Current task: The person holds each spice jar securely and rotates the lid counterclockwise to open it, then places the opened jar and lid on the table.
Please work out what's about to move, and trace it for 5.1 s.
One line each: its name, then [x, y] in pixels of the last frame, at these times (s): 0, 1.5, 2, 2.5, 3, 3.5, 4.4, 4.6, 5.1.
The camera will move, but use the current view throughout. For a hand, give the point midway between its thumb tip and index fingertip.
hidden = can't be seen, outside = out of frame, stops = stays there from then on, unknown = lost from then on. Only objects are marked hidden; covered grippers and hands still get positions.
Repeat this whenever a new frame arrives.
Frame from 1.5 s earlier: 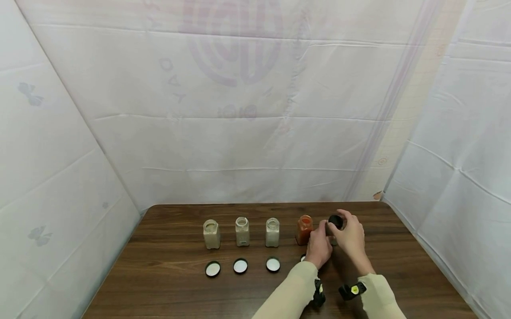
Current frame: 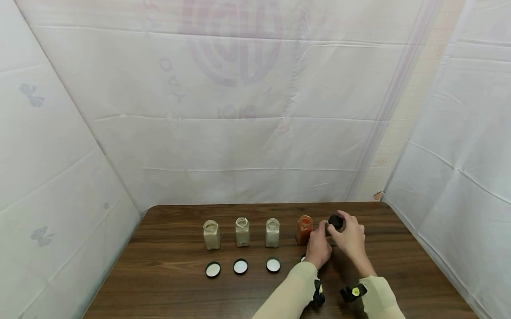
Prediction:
black jar lid with white liner: [335, 222] [336, 222] [336, 222] [336, 221] [336, 221] [337, 220] [336, 220] [338, 220] [347, 227]
right hand: [330, 219] [329, 219] [329, 221] [328, 220] [329, 220] [330, 220] [330, 220] [331, 220] [340, 228]

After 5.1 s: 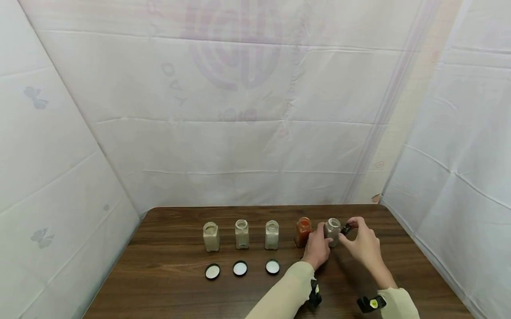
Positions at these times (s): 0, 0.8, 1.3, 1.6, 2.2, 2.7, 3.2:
black jar lid with white liner: [346, 229] [348, 246] [343, 254] [338, 257] [335, 259] stops
right hand: [339, 230] [342, 247] [339, 255] [334, 257] [330, 259] stops

